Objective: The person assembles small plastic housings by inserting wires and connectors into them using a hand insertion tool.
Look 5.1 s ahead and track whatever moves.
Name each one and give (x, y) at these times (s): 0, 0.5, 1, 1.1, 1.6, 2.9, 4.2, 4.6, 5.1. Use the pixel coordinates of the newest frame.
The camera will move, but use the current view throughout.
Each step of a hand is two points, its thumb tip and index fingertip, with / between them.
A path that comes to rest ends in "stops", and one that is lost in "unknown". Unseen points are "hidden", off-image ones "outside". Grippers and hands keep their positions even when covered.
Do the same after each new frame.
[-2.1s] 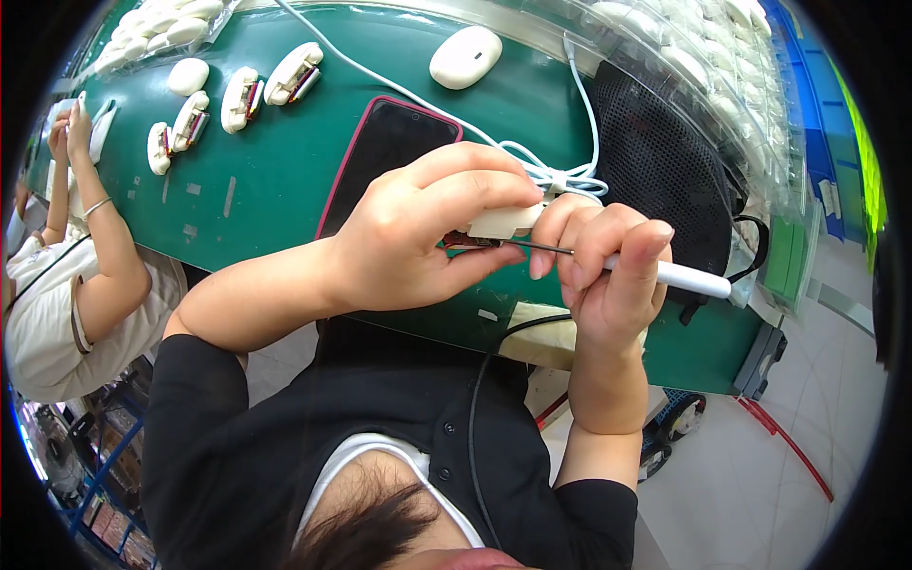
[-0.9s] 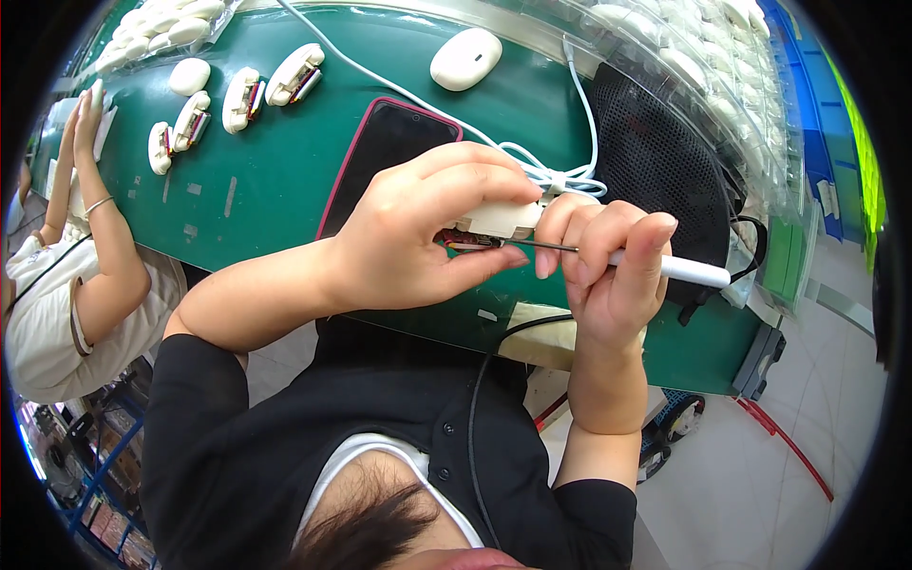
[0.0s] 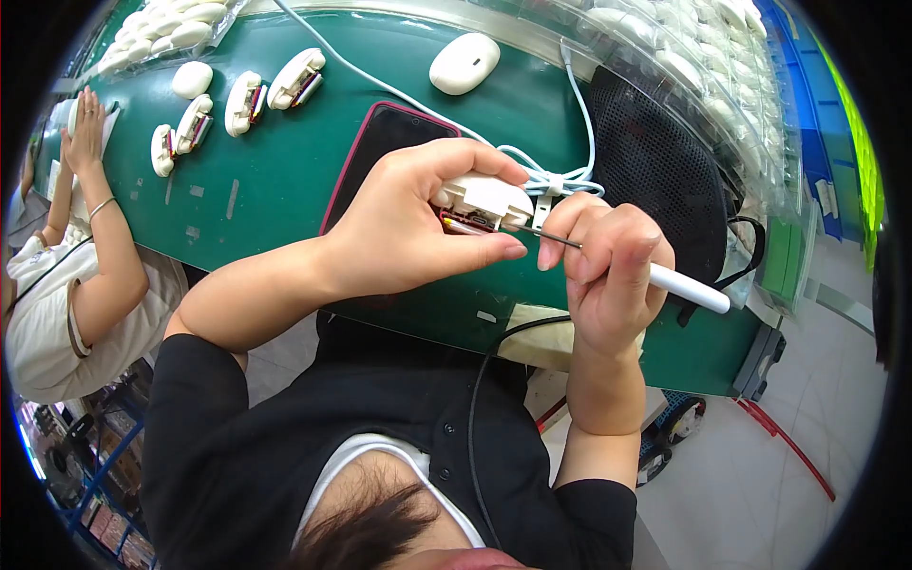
white-handled insertion tool: (644, 271) (619, 294) (640, 265) (640, 261) (654, 248) (639, 221) (598, 271) (609, 263) (647, 244)
white plastic housing with battery: (482, 205) (495, 223) (499, 241) (496, 235) (480, 204) (374, 117) hidden hidden (233, 142)
left hand: (504, 253)/(514, 181) (487, 244)/(522, 194) (491, 258)/(532, 211) unknown
right hand: (649, 235)/(584, 278) (606, 257)/(563, 287) (621, 216)/(571, 285) (627, 210)/(576, 287) (689, 198)/(618, 271) (739, 212)/(660, 235) (547, 216)/(549, 248) (578, 207)/(562, 238) (610, 176)/(578, 220)

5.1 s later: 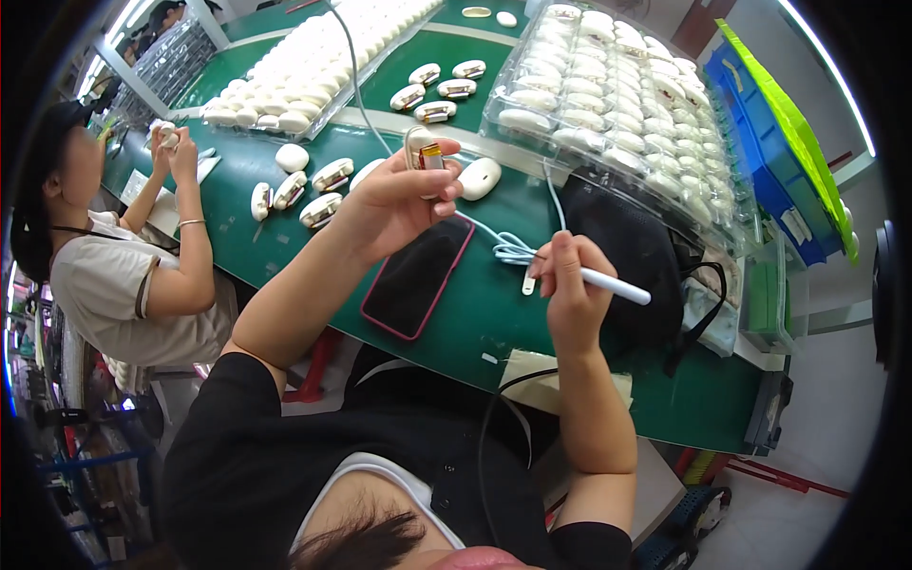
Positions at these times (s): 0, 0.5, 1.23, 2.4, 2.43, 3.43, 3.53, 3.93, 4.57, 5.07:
white-handled insertion tool: (593, 276) (612, 287) (580, 276) (571, 278) (571, 278) (579, 269) (579, 268) (579, 267) (570, 289) (561, 298)
white plastic housing with battery: (425, 157) (478, 203) (492, 234) (488, 259) stops
left hand: (428, 166)/(458, 146) (473, 207)/(499, 187) (494, 259)/(508, 215) (495, 282)/(509, 235) (495, 282)/(509, 234) (494, 288)/(513, 244) (495, 288)/(512, 245) (496, 290)/(513, 246) (491, 278)/(506, 236) (493, 282)/(508, 241)
right hand: (557, 234)/(543, 269) (585, 245)/(563, 274) (602, 251)/(552, 283) (572, 250)/(532, 291) (571, 249)/(531, 291) (576, 235)/(537, 294) (574, 234)/(538, 294) (573, 233)/(541, 295) (558, 258)/(533, 303) (522, 274)/(524, 302)

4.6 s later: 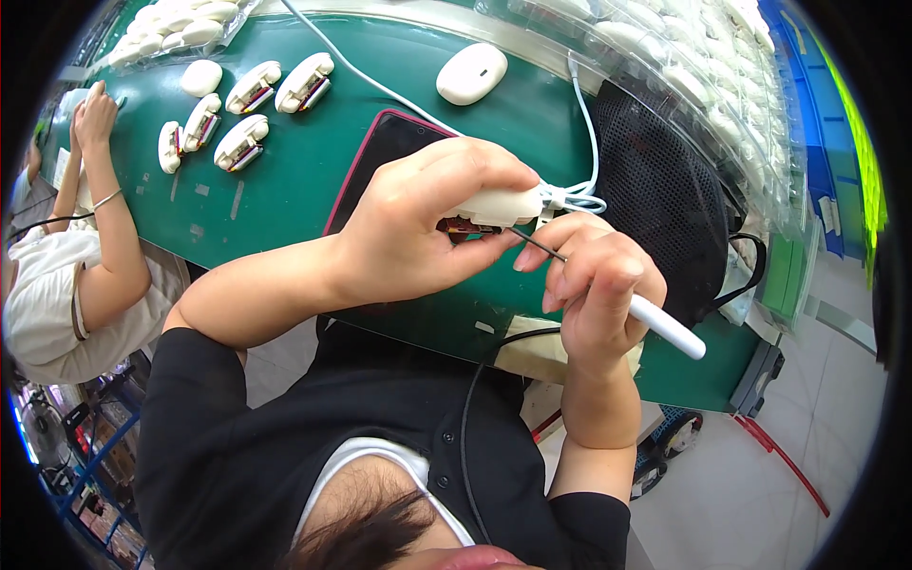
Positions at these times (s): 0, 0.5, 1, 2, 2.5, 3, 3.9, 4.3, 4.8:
white-handled insertion tool: (626, 301) (611, 313) (642, 291) (645, 259) (644, 258) (655, 261) (625, 306) (671, 299) (671, 302)
white plastic housing with battery: (490, 211) (495, 217) (501, 235) (496, 245) (495, 245) (492, 219) (493, 197) (497, 178) (253, 31)
left hand: (495, 231)/(527, 179) (497, 236)/(529, 186) (496, 249)/(538, 206) (496, 258)/(539, 217) (496, 260)/(539, 218) (502, 256)/(530, 191) (516, 252)/(521, 176) (513, 245)/(526, 165) (265, 37)/(246, 24)
right hand: (622, 257)/(562, 293) (560, 273)/(549, 292) (626, 242)/(570, 296) (641, 204)/(588, 292) (640, 200)/(591, 293) (678, 213)/(602, 285) (614, 283)/(564, 292) (722, 290)/(630, 293) (692, 262)/(614, 274)

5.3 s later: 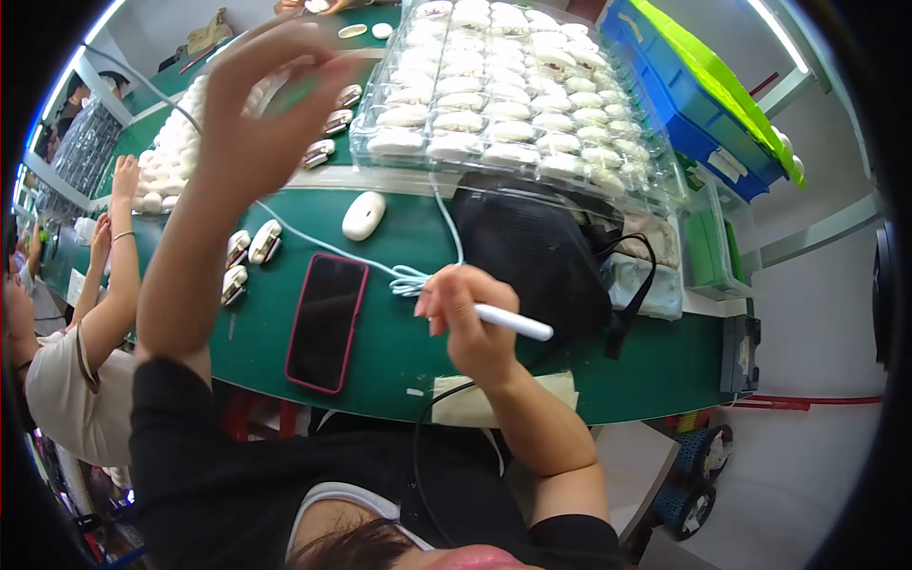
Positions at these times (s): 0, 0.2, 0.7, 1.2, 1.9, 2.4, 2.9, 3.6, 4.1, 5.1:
white-handled insertion tool: (487, 313) (459, 321) (455, 308) (501, 303) (451, 301) (445, 305) (442, 306) (445, 293) (445, 306) (445, 290)
white plastic housing with battery: hidden hidden (561, 31) (328, 245) (359, 289) (367, 307) (370, 310) (371, 314) (366, 309) (373, 319)
left hand: (354, 74)/(344, 62) (536, 54)/(541, 37) (562, 43)/(560, 35) (363, 276)/(340, 215) (378, 319)/(373, 265) (385, 322)/(374, 278) (387, 323)/(380, 282) (388, 331)/(383, 288) (385, 325)/(375, 283) (388, 338)/(385, 293)
right hand: (443, 276)/(424, 306) (401, 291)/(411, 318) (415, 274)/(420, 305) (486, 265)/(452, 304) (453, 275)/(417, 307) (434, 276)/(410, 316) (415, 281)/(407, 320) (418, 274)/(405, 313) (411, 288)/(405, 320) (413, 273)/(405, 312)

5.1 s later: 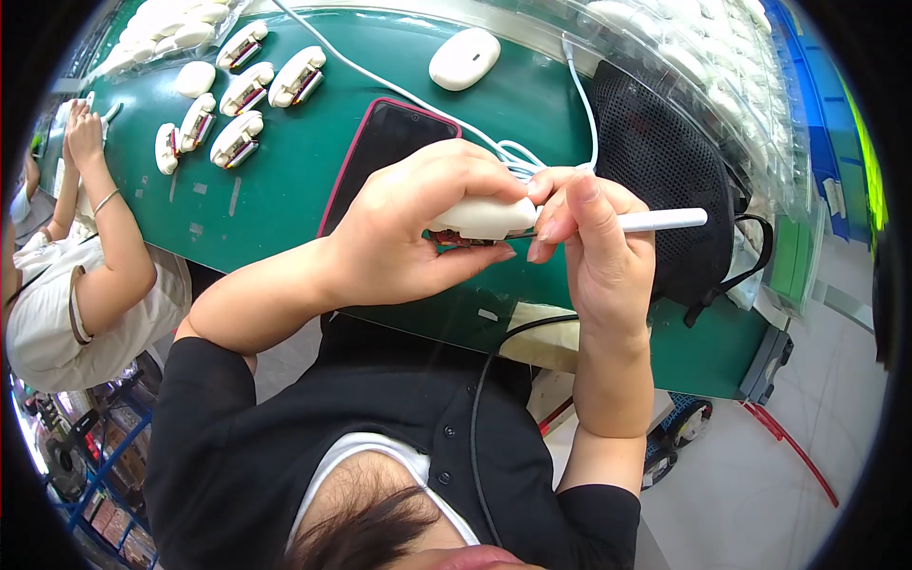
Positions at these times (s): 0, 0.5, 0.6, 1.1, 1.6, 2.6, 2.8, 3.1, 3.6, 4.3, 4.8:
white-handled insertion tool: (620, 224) (623, 226) (622, 224) (619, 263) (600, 269) (620, 263) (612, 270) (612, 268) (621, 238) (619, 272) (610, 276)
white plastic housing with battery: (480, 219) (483, 223) (479, 220) (470, 203) (475, 208) (476, 213) (475, 211) (478, 219) (481, 227) (463, 189) (464, 187)
left hand: (489, 248)/(519, 191) (492, 250)/(521, 192) (491, 249)/(520, 191) (486, 228)/(507, 170) (489, 227)/(510, 176) (488, 232)/(516, 184) (487, 226)/(514, 181) (488, 233)/(516, 188) (487, 247)/(517, 197) (489, 237)/(493, 160) (489, 237)/(494, 160)
right hand: (581, 180)/(538, 225) (589, 185)/(540, 214) (590, 184)/(539, 215) (571, 211)/(539, 243) (519, 219)/(532, 237) (539, 215)/(537, 236) (520, 223)/(532, 234) (521, 221)/(531, 237) (563, 196)/(538, 233) (559, 230)/(537, 245) (540, 244)/(531, 244)

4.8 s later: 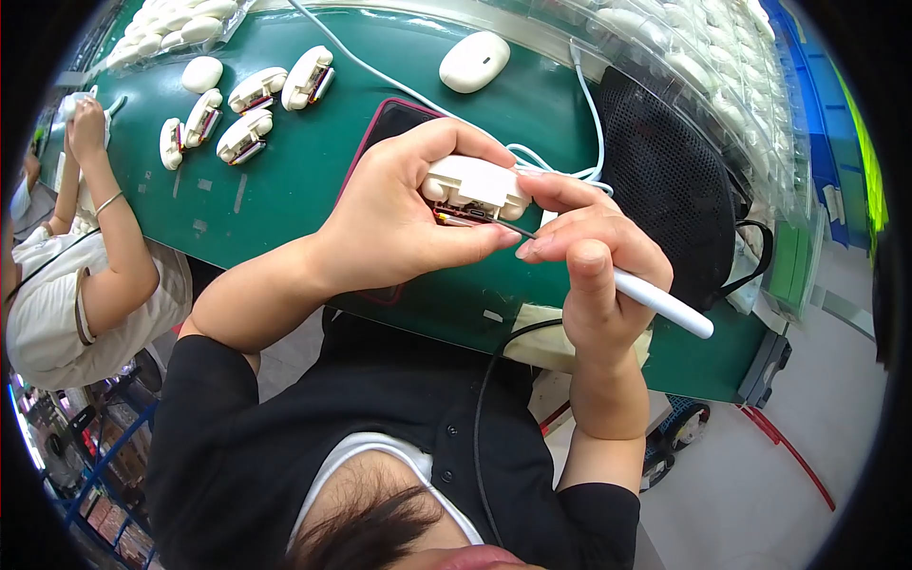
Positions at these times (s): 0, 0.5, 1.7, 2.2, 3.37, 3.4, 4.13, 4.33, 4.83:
white-handled insertion tool: (617, 279) (625, 265) (624, 263) (629, 248) (622, 263) (624, 262) (626, 246) (625, 242) (627, 239)
white plastic housing with battery: (475, 190) (478, 194) (481, 210) (485, 220) (481, 216) (482, 216) (484, 223) (483, 220) (479, 211)
left hand: (498, 240)/(504, 164) (504, 235)/(507, 163) (492, 231)/(520, 177) (491, 240)/(526, 185) (491, 236)/(519, 184) (490, 237)/(519, 184) (493, 246)/(526, 192) unknown
right hand: (551, 247)/(540, 247) (626, 246)/(552, 234) (574, 212)/(539, 248) (596, 197)/(544, 245) (561, 223)/(538, 253) (564, 220)/(539, 254) (589, 203)/(540, 252) (591, 201)/(542, 250) (629, 193)/(554, 247)

